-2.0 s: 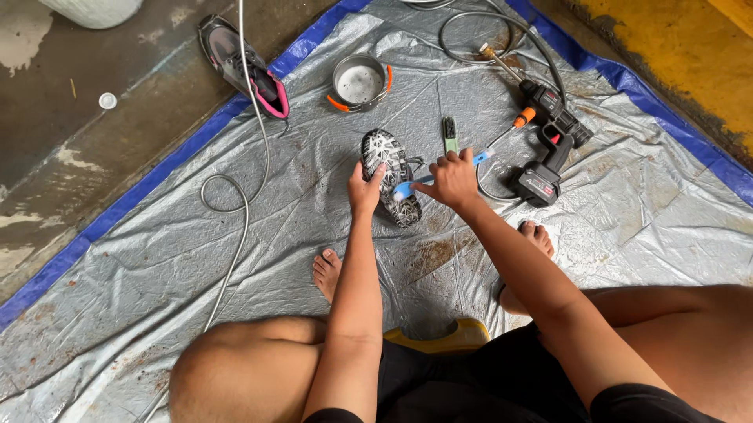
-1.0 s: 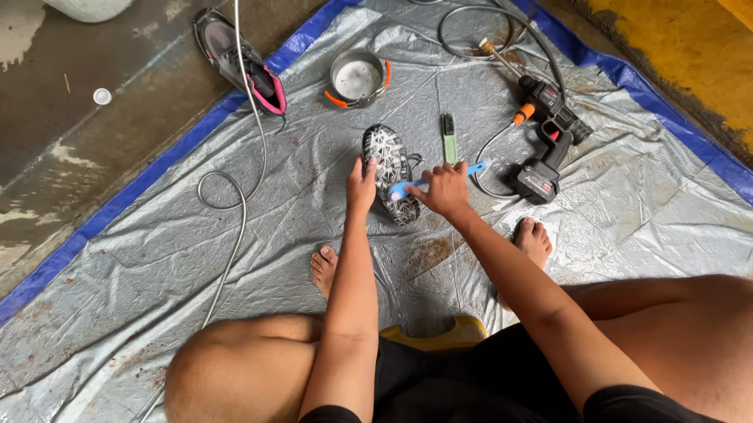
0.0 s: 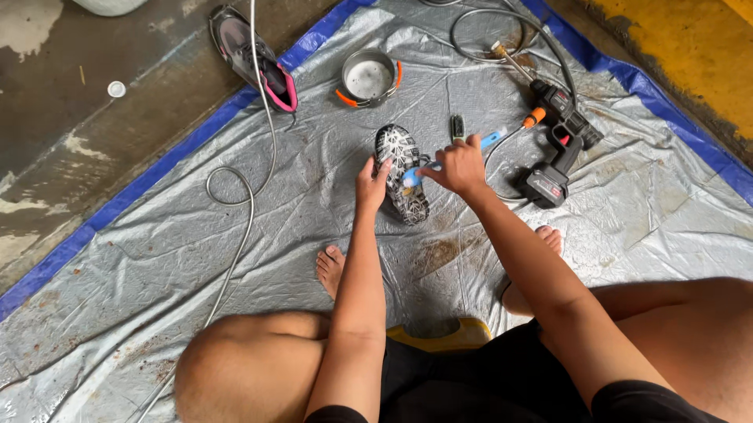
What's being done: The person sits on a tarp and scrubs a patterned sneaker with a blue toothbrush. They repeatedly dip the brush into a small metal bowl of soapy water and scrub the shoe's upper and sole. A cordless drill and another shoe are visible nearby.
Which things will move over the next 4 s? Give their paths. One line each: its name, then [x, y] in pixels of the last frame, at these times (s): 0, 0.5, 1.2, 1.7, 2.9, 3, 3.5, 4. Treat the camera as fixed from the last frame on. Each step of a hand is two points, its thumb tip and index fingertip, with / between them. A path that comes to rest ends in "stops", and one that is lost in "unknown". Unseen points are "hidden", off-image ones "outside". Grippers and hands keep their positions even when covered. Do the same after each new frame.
blue brush with white bristles: [454, 155] [459, 168] [460, 180] [444, 166] [438, 168] [432, 174] [441, 183] [454, 169]
right hand: [418, 173]/[442, 164] [430, 174]/[453, 170] [431, 176]/[450, 177] [415, 173]/[429, 166] [404, 186]/[418, 175] [404, 199]/[415, 187] [405, 191]/[424, 194] [416, 178]/[440, 177]

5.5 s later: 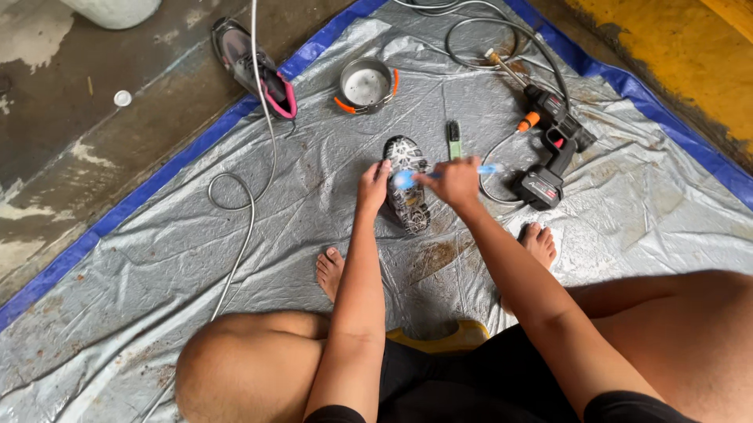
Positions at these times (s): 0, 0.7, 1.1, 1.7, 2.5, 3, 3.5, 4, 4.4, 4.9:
blue brush with white bristles: [446, 174] [440, 168] [445, 169] [455, 163] [473, 165] [462, 176] [470, 166] [473, 170] [455, 171] [473, 174]
right hand: [412, 177]/[437, 180] [406, 180]/[428, 173] [409, 179]/[432, 174] [421, 169]/[445, 167] [436, 167]/[459, 172] [424, 181]/[446, 184] [439, 169]/[462, 166] [438, 169]/[460, 167] [424, 173]/[443, 170] [439, 170]/[460, 177]

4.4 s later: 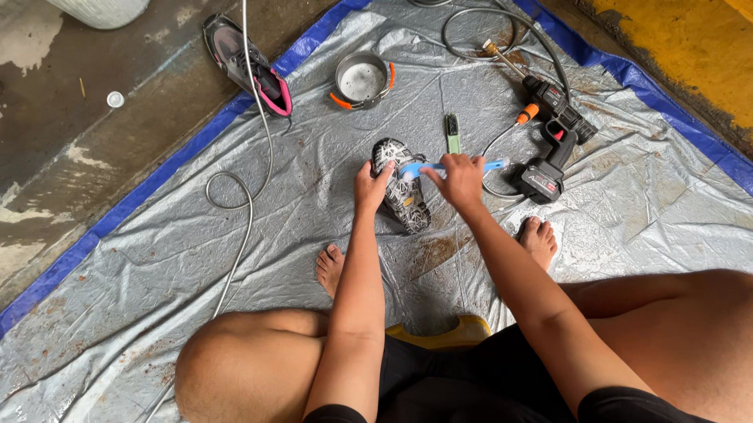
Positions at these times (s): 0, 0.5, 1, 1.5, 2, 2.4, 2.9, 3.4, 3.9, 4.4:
blue brush with white bristles: [453, 167] [470, 169] [460, 169] [471, 167] [467, 168] [467, 167] [456, 161] [466, 155] [453, 160] [439, 163]
right hand: [421, 170]/[441, 165] [436, 166]/[458, 172] [421, 175]/[445, 175] [429, 173]/[456, 176] [432, 169]/[455, 165] [433, 169]/[458, 165] [418, 171]/[439, 167] [431, 159]/[455, 154] [416, 162]/[436, 161] [402, 174]/[423, 172]

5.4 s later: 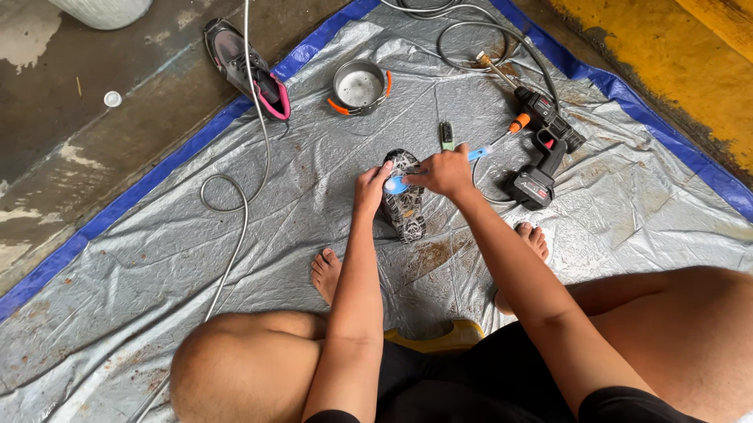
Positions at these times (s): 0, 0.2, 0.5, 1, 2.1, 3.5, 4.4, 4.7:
sneaker with black patterned sole: [404, 196] [402, 196] [403, 196] [407, 196] [405, 181] stops
blue brush with white bristles: [438, 167] [463, 147] [427, 172] [459, 158] [439, 173] [436, 152] [447, 148] [449, 146]
left hand: [389, 165]/[391, 174] [385, 167]/[389, 176] [388, 166]/[391, 175] [389, 170]/[391, 177] [406, 181]/[397, 155] [397, 173]/[385, 139] [396, 172]/[391, 134] [397, 170]/[391, 133]
right hand: [402, 182]/[420, 178] [424, 157]/[445, 149] [392, 189]/[409, 177] [421, 175]/[441, 163] [414, 169]/[421, 173] [405, 165]/[423, 156] [411, 157]/[432, 151] [411, 151]/[433, 149]

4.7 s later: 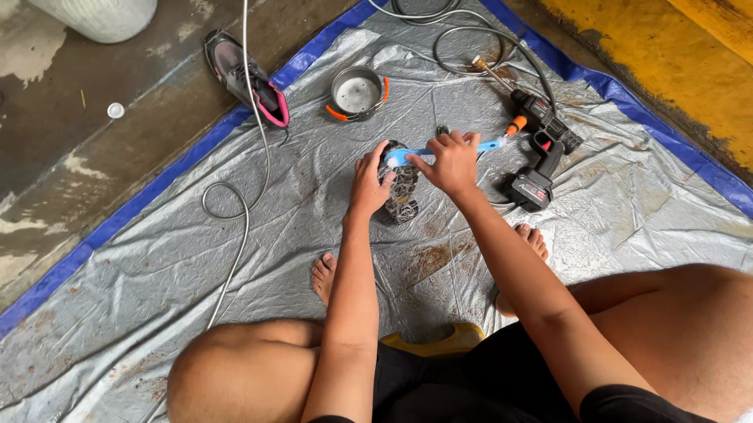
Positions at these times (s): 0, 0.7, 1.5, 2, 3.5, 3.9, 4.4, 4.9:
blue brush with white bristles: [445, 150] [437, 158] [452, 161] [465, 162] [444, 176] [390, 169] [435, 140] [426, 131]
left hand: [394, 175]/[387, 138] [401, 177]/[396, 140] [396, 178]/[388, 140] [391, 178]/[382, 140] [381, 176]/[365, 143] [379, 171]/[362, 141] [383, 165]/[363, 132] [379, 169]/[359, 142]
right hand: [407, 156]/[429, 153] [400, 169]/[418, 162] [421, 161]/[441, 162] [434, 152]/[451, 166] [429, 163]/[427, 173] [357, 190]/[375, 165] [428, 131]/[425, 135] [401, 124]/[411, 103]

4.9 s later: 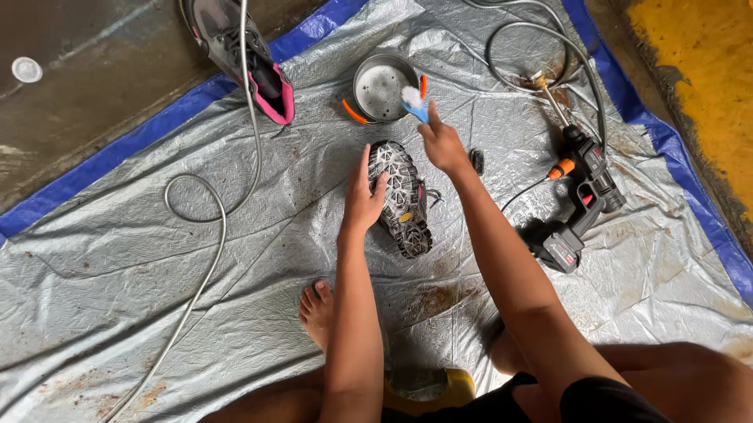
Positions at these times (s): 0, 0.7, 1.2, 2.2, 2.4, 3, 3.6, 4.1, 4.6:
sneaker with black patterned sole: [399, 199] [398, 211] [393, 192] [393, 182] [392, 182] [396, 180] [397, 183] [401, 204] [405, 203]
blue brush with white bristles: [440, 139] [420, 132] [431, 166] [435, 157] [434, 158] [451, 150] [439, 159] [439, 198] [442, 201]
left hand: [387, 176]/[369, 144] [388, 189]/[375, 151] [390, 179]/[382, 143] [390, 170]/[382, 132] [391, 170]/[382, 132] [396, 168]/[388, 131] [398, 173]/[387, 135] [399, 225]/[404, 191] [395, 243]/[403, 209]
right hand: [416, 128]/[427, 105] [391, 114]/[393, 107] [398, 152]/[401, 141] [397, 150]/[398, 139] [393, 157]/[394, 145] [418, 128]/[422, 121] [405, 140]/[408, 127] [413, 198]/[415, 189] [391, 212]/[415, 200]

